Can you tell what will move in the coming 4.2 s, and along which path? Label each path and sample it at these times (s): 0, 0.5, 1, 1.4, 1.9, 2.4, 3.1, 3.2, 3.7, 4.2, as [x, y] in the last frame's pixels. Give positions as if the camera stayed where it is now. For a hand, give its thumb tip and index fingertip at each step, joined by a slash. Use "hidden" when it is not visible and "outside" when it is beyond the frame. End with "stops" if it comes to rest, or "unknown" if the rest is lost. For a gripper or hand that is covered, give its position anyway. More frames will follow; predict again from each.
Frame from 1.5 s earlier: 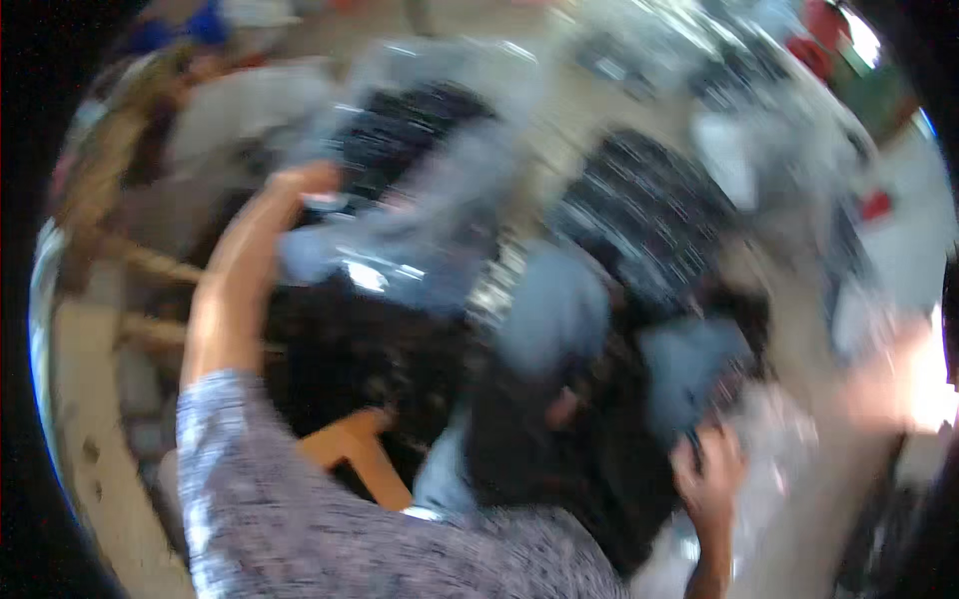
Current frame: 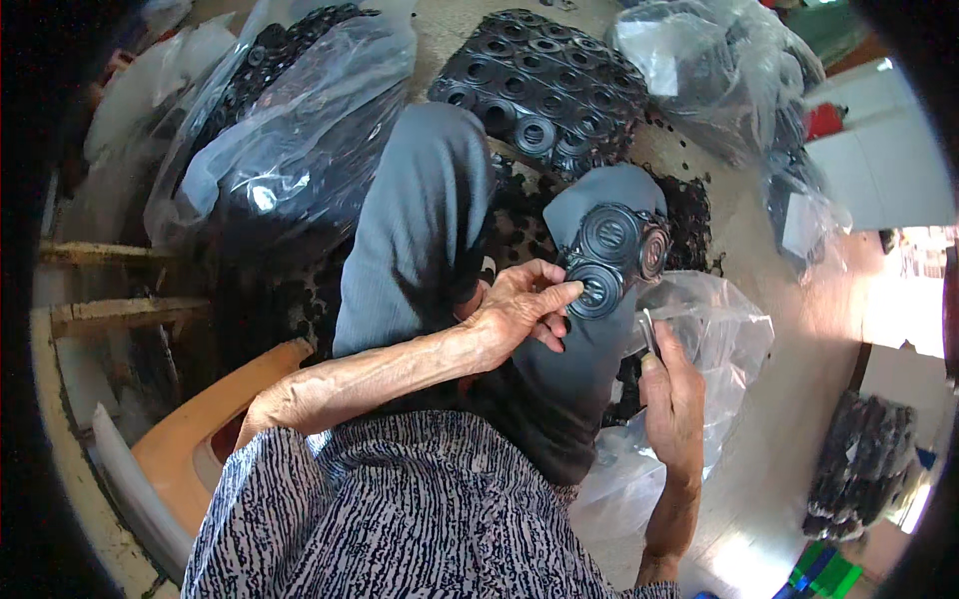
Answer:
black rubber three-ring piece: [616, 258] [615, 259] [614, 292] [626, 314] [578, 317] [583, 318] [583, 313] [582, 315] [575, 300] [576, 315]
metal tweezers: [649, 332] [607, 313] [612, 348] [615, 377] [622, 309] [600, 314] [597, 308] [595, 308] [575, 389] [647, 361]
left hand: [579, 288]/[572, 290] [575, 290]/[581, 285] [578, 285]/[583, 286] [601, 281]/[596, 276] [543, 313]/[543, 284] [573, 294]/[576, 283] [577, 290]/[580, 284] [575, 290]/[579, 284] [563, 283]/[559, 274] [573, 321]/[567, 306]
right hand: [650, 362]/[653, 329] [627, 334]/[631, 326] [589, 426]/[575, 410] [634, 397]/[629, 387] [633, 337]/[627, 323] [621, 333]/[628, 339] [616, 323]/[623, 326] [616, 322]/[620, 325] [594, 405]/[594, 388] [659, 380]/[660, 368]

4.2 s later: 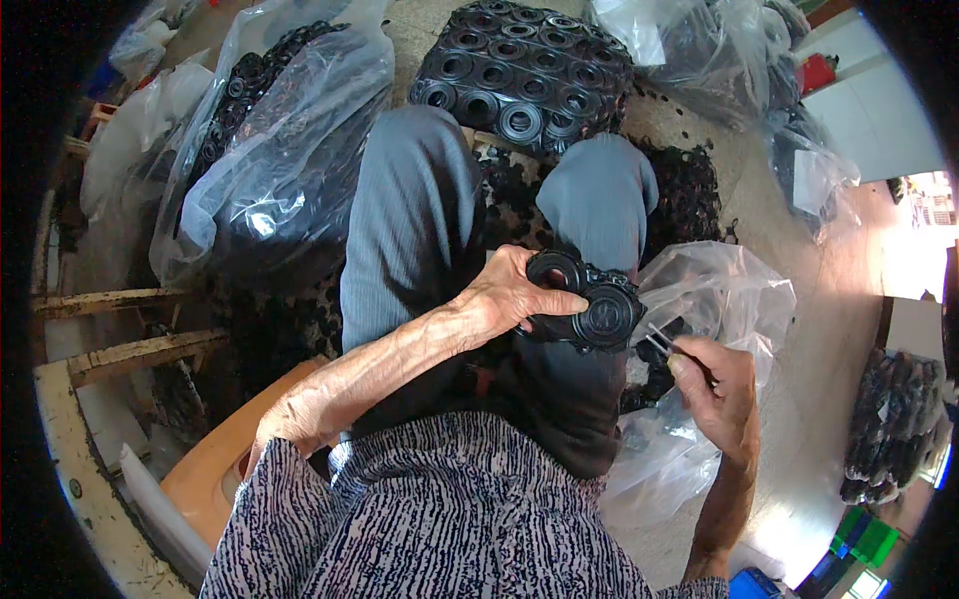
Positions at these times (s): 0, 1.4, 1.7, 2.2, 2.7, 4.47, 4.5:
black rubber three-ring piece: [584, 302] [585, 291] [577, 290] [596, 258] [600, 265] [600, 274] [600, 273]
metal tweezers: [662, 343] [612, 311] [553, 403] [643, 329] [706, 269] hidden hidden
left hand: [581, 309]/[574, 294] [592, 295]/[582, 282] [595, 290]/[587, 280] [599, 248]/[589, 243] [546, 247]/[551, 252] [584, 235]/[592, 230] [591, 240]/[597, 234]
right hand: [677, 362]/[677, 349] [637, 328]/[644, 330] [600, 410]/[595, 405] [680, 288]/[671, 300] [676, 265]/[670, 261] [659, 255]/[657, 250] [663, 255]/[659, 250]

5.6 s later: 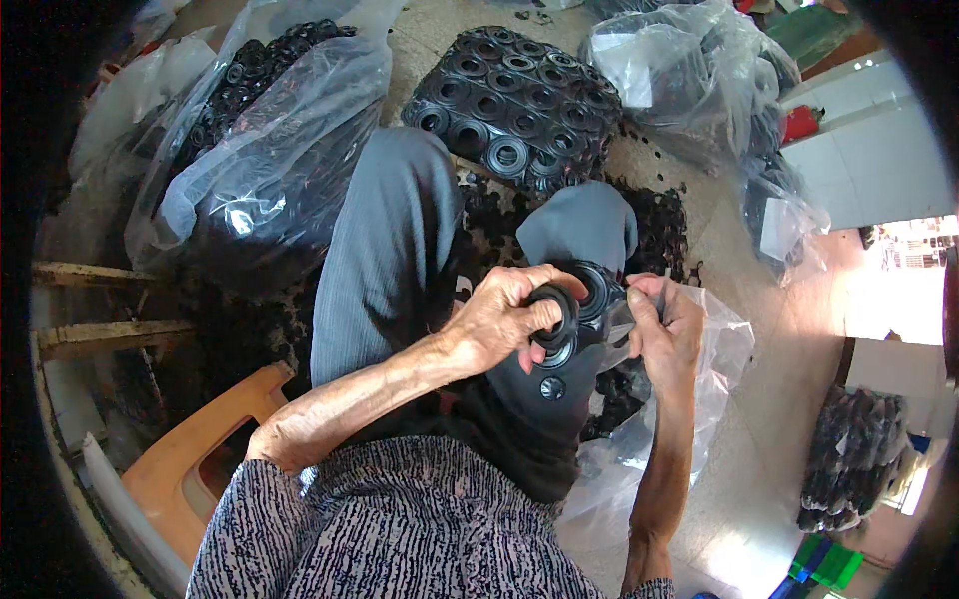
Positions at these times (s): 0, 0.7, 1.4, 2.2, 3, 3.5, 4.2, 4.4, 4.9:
black rubber three-ring piece: [571, 313] [582, 309] [493, 291] [541, 345] [561, 339] [564, 357] [462, 277] [427, 235] [419, 224]
metal tweezers: [662, 299] [651, 286] [626, 288] [635, 288] [639, 319] hidden hidden hidden hidden
thin black rubber trim scrap: hidden hidden [578, 282] [596, 277] [564, 290] [622, 300] [671, 283] [684, 279] [714, 268]
left hand: [577, 311]/[581, 298] [576, 321]/[574, 307] [463, 278]/[478, 277] [527, 371]/[531, 352] [539, 370]/[554, 336] [541, 381]/[547, 350] [450, 251]/[483, 275] [407, 206]/[444, 215] [417, 199]/[444, 204]
right hand: [633, 288]/[633, 289] [607, 295]/[608, 298] [613, 300]/[630, 284] [619, 290]/[630, 288] [585, 334]/[586, 320] [665, 282]/[667, 281] [577, 372]/[577, 356] [536, 435]/[525, 408] [715, 276]/[714, 262]

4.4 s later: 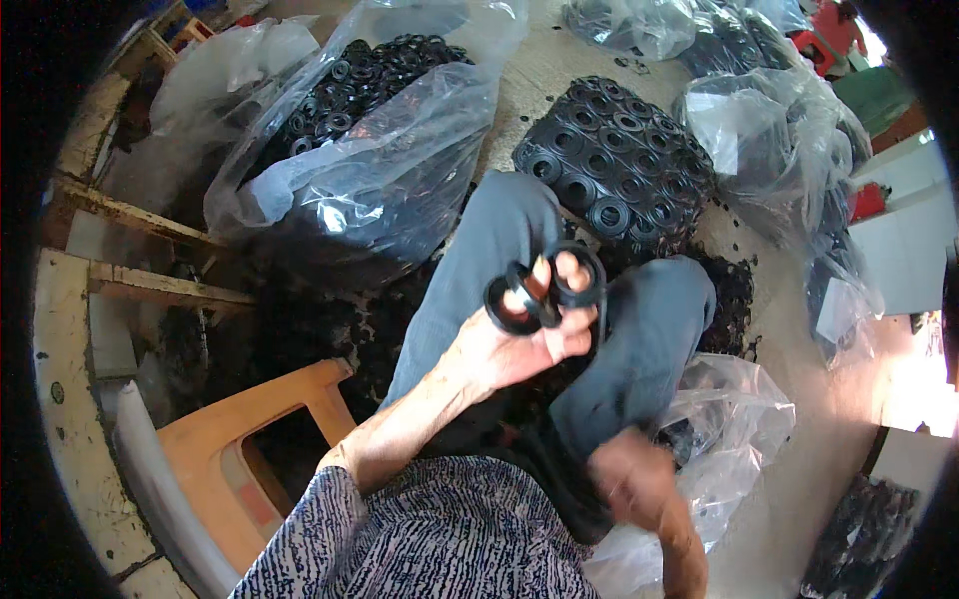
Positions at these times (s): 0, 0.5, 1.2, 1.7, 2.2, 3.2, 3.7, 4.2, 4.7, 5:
black rubber three-ring piece: [544, 291] [540, 280] [568, 295] [540, 303] [574, 326] [515, 218] hidden hidden hidden hidden
metal tweezers: hidden hidden hidden hidden [638, 353] [638, 344] [608, 485] [589, 542] [577, 570] [595, 538]
clear plastic bag: [697, 457] [697, 457] [697, 457] [697, 457] [697, 457] [697, 457] [697, 457] [697, 457] [700, 476] [752, 483]
thin black rubber trim scrap: [744, 354] [772, 348] [737, 367] stops
left hand: [530, 260]/[561, 274] [543, 257]/[566, 265] [578, 282]/[594, 262] [557, 282]/[586, 271] [573, 329]/[580, 307] [517, 210]/[525, 192] [471, 67]/[475, 64] [731, 397]/[738, 398] [713, 440]/[712, 441] [710, 440]/[706, 440]
right hand: [593, 482]/[591, 458] [774, 358]/[775, 345] [615, 315]/[626, 288] [559, 341]/[575, 315] [594, 353]/[622, 322] [636, 329]/[633, 313] [609, 365]/[604, 354] [628, 488]/[633, 484] [578, 575]/[579, 572] [587, 538]/[596, 536]

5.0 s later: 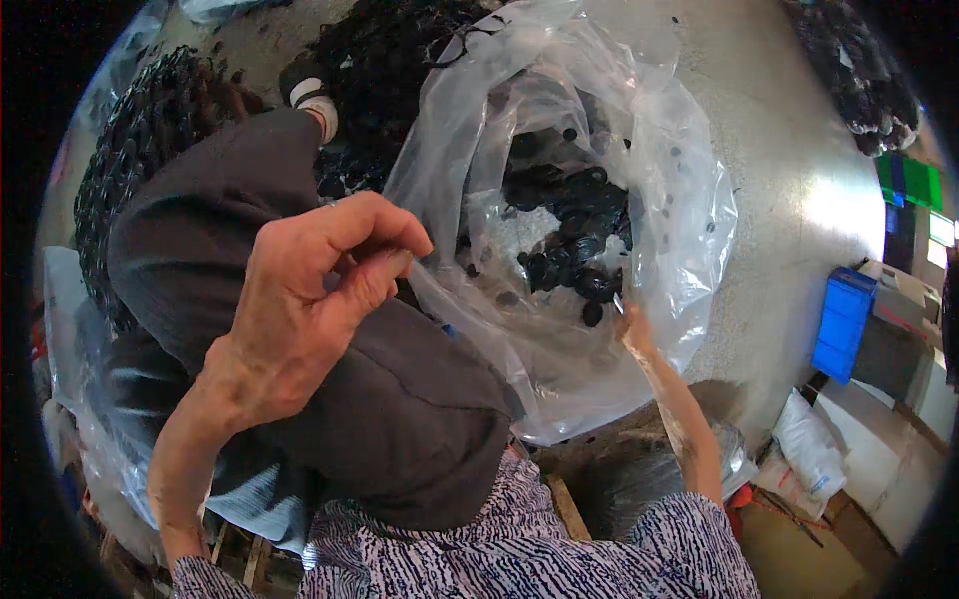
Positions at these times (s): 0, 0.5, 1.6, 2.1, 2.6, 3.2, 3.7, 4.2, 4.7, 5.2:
metal tweezers: [619, 305] [618, 318] hidden [337, 149] [169, 105] [307, 212] [481, 168] [201, 439] [210, 406] [281, 484]
black rubber four-ring piece: [596, 280] [595, 277] [210, 298] [259, 289] [232, 292] [229, 324] [242, 318] [211, 344] [199, 359] [222, 353]
clear plastic bag: [566, 232] [521, 267] [403, 367] [403, 367] [403, 367] [406, 362] [534, 223] [524, 239] stops
left hand: [401, 258]/[406, 257] [409, 254]/[421, 247] [222, 420]/[164, 378] [253, 431]/[190, 360] [222, 396]/[222, 370] [226, 400]/[211, 399] [198, 394]/[202, 365] [192, 399]/[196, 371] [189, 406]/[187, 382] [176, 400]/[197, 360]
right hand: [612, 315]/[618, 302] [596, 283]/[603, 274] [183, 153]/[161, 155] [290, 123]/[280, 122] [179, 177]/[174, 156] [325, 270]/[290, 263] [468, 185]/[491, 170] [214, 458]/[215, 440] [214, 413]/[240, 419] [302, 502]/[292, 486]

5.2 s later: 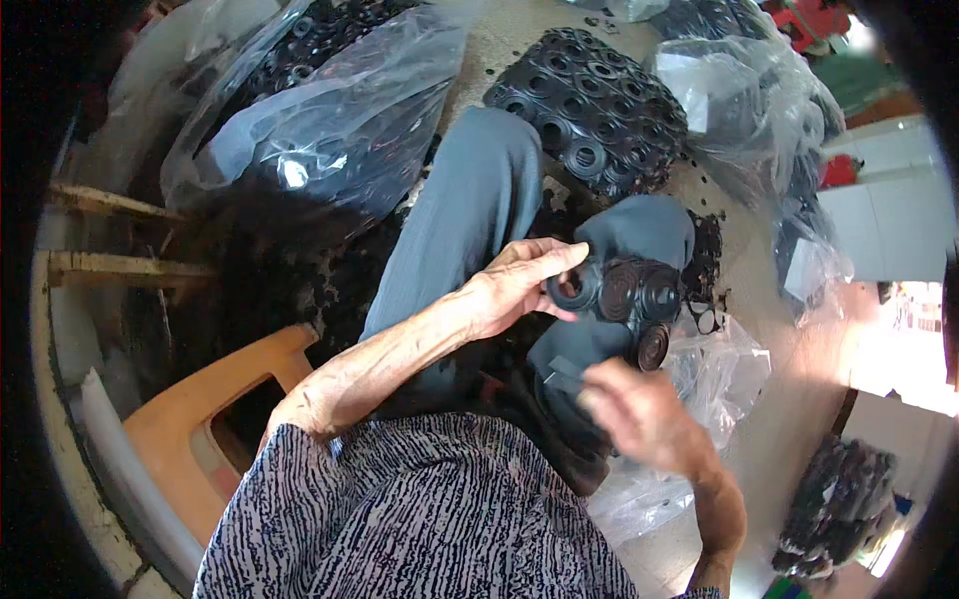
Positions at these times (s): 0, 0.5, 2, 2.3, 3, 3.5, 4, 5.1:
metal tweezers: [568, 376] [628, 314] [563, 411] [646, 355] [646, 323] [645, 322] [544, 438] [657, 338]
black rubber four-ring piece: [619, 295] [622, 298] [620, 319] [624, 328] [624, 328] [624, 328] [649, 312] [654, 294]
left hand: [582, 252]/[585, 258] [605, 281]/[603, 282] [603, 282]/[599, 283] [627, 308]/[624, 296] [628, 300]/[629, 295] [633, 300]/[632, 295] [651, 280]/[647, 276] [620, 342]/[659, 303]
right hand: [589, 403]/[596, 390] [646, 333]/[639, 343] [590, 441]/[588, 429] [659, 378]/[656, 369] [662, 345]/[666, 351] [662, 342]/[665, 343] [590, 455]/[584, 439] [676, 358]/[678, 356]

